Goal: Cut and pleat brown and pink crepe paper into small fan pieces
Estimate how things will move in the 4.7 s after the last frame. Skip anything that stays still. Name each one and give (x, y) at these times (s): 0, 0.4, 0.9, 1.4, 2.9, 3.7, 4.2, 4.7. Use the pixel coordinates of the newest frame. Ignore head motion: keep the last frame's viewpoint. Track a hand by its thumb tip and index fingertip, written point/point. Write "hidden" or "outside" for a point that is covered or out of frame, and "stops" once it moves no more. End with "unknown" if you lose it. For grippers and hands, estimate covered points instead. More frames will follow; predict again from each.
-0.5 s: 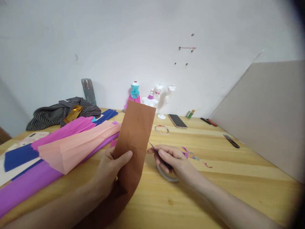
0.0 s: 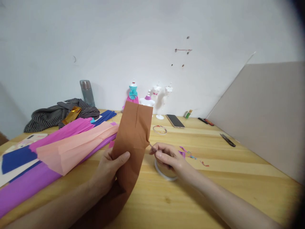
brown crepe paper sheet: (129, 164) (130, 160) (136, 160) (128, 158) (134, 170) (136, 177) (133, 186) (137, 179)
small blue-handled thread snips: (156, 153) (159, 154) (172, 149) (171, 150) (173, 158) (154, 192) (159, 161) (164, 163)
left hand: (133, 153)/(132, 153) (133, 157)/(131, 164) (137, 160)/(135, 162) (124, 147)/(129, 165) (137, 168)/(139, 168) (143, 185)/(150, 177) (136, 172)/(144, 165) (140, 180)/(148, 168)
right hand: (154, 152)/(155, 158) (149, 156)/(157, 161) (161, 146)/(161, 147) (161, 148)/(160, 148) (162, 158)/(159, 161) (150, 188)/(135, 173) (147, 161)/(144, 158) (147, 164)/(154, 166)

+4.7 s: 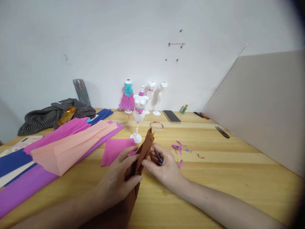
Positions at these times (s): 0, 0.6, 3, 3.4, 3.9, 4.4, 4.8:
brown crepe paper sheet: (133, 175) (130, 172) (114, 197) (110, 199) (110, 202) (111, 201) (120, 201)
small blue-handled thread snips: (159, 158) (166, 146) (156, 150) (153, 157) (156, 157) (161, 154) (162, 155)
left hand: (136, 176)/(144, 164) (128, 157)/(137, 148) (147, 221)/(156, 209) (148, 226)/(150, 211) (109, 160)/(113, 157) (93, 173)/(98, 173) (76, 183)/(84, 178)
right hand: (143, 160)/(150, 161) (155, 147)/(158, 151) (151, 162)/(150, 164) (149, 168)/(147, 166) (152, 169)/(144, 161) (155, 163)/(147, 157) (156, 164)/(149, 161)

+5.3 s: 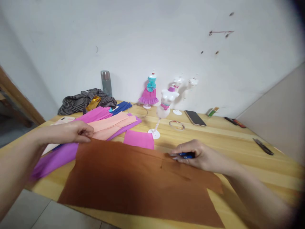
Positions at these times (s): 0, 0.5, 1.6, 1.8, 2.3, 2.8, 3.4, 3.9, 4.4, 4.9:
brown crepe paper sheet: (138, 179) (134, 166) (141, 168) (140, 168) (140, 170) (141, 168) (140, 171) (140, 171) (140, 170) (139, 168)
small blue-handled thread snips: (184, 155) (177, 144) (193, 141) (195, 138) (196, 141) (196, 143) (190, 145) (190, 146) (192, 145) (191, 143)
left hand: (90, 140)/(83, 142) (110, 127)/(107, 128) (166, 140)/(165, 142) (167, 142)/(165, 143) (163, 147)/(158, 147) (164, 146)/(156, 145) (159, 147)/(153, 145) (157, 151)/(152, 147) (155, 150)/(152, 148) (164, 148)/(157, 147)
right hand: (176, 160)/(168, 156) (172, 147)/(167, 146) (189, 150)/(191, 147) (190, 145)/(191, 144) (189, 146)/(190, 145) (189, 149)/(193, 148) (187, 150)/(191, 150) (188, 152)/(190, 151) (188, 152)/(189, 151) (187, 150)/(187, 150)

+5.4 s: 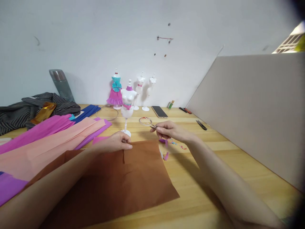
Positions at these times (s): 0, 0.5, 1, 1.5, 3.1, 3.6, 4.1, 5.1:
small blue-handled thread snips: (156, 128) (158, 133) (158, 132) (157, 130) hidden (162, 147) (161, 148) (159, 146)
left hand: (132, 148)/(125, 148) (134, 144)/(124, 146) (132, 141)/(125, 144) (132, 140)/(123, 143) (129, 139)/(123, 141) stops
right hand: (155, 130)/(151, 133) (152, 140)/(158, 140) (152, 138)/(158, 140) (152, 135)/(156, 138) unknown

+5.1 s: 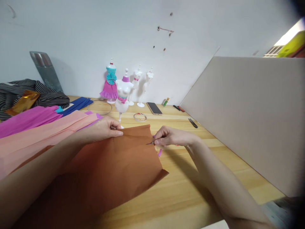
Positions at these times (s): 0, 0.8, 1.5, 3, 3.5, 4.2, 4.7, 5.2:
brown crepe paper sheet: (98, 174) (99, 173) (99, 174) (103, 178) (104, 178) (104, 178) (104, 181) (104, 182)
small blue-handled thread snips: (153, 142) (160, 137) (160, 121) (167, 131) (163, 137) (162, 138) (159, 142) (158, 144)
left hand: (123, 134)/(115, 136) (124, 135)/(118, 137) (124, 134)/(118, 137) (136, 130)/(131, 133) (137, 129)/(133, 133) (137, 129)/(133, 133) (138, 130)/(134, 135) (139, 131)/(133, 136)
right hand: (154, 145)/(161, 152) (161, 142)/(153, 139) (153, 127)/(150, 126) (165, 137)/(162, 134) (164, 137)/(168, 143) (165, 139)/(164, 143) (160, 143)/(164, 148) (159, 144)/(164, 150)

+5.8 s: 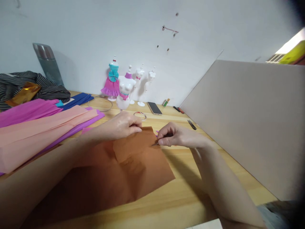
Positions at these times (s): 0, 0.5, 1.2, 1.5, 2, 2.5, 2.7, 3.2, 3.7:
small blue-handled thread snips: (156, 143) (160, 143) (160, 141) (155, 141) (150, 142) (152, 142) (150, 143) (151, 144) (159, 142)
left hand: (139, 129)/(135, 133) (138, 128)/(134, 131) (141, 125)/(138, 128) (141, 126)/(137, 129) stops
right hand: (158, 144)/(164, 150) (166, 144)/(164, 146) (169, 140)/(158, 139) (165, 137)/(156, 141) (157, 141)/(147, 140) (158, 141)/(147, 140) (157, 142)/(147, 142) (158, 142)/(148, 142) (162, 143)/(153, 139)

